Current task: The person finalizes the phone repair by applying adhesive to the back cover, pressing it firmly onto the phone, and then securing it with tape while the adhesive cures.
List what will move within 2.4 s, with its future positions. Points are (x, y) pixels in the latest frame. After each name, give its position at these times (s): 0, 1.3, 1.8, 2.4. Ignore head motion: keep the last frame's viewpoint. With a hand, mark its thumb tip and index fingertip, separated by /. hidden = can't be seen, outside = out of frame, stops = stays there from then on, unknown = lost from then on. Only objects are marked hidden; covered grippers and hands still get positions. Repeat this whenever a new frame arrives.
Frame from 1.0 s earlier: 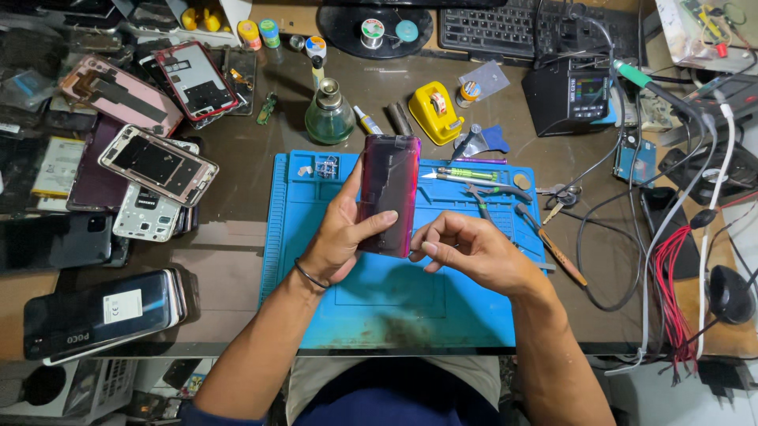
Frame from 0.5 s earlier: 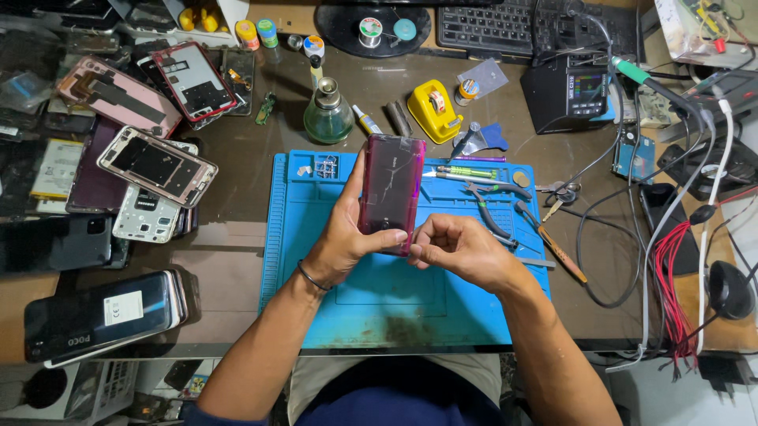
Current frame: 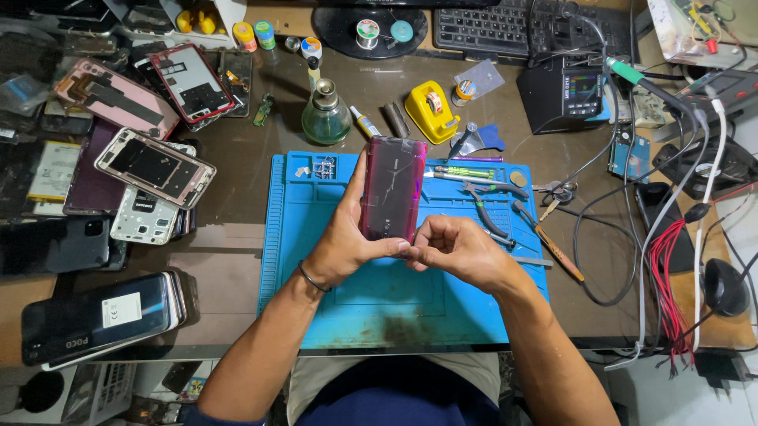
magenta phone with cracked back cover: (392, 192) (377, 183) (367, 189) (358, 180)
left hand: (407, 248)/(365, 149) (406, 231)/(342, 141) (402, 246)/(354, 147) (396, 232)/(356, 160)
right hand: (411, 254)/(413, 255) (417, 230)/(413, 232) (404, 239)/(403, 244) (397, 241)/(397, 231)

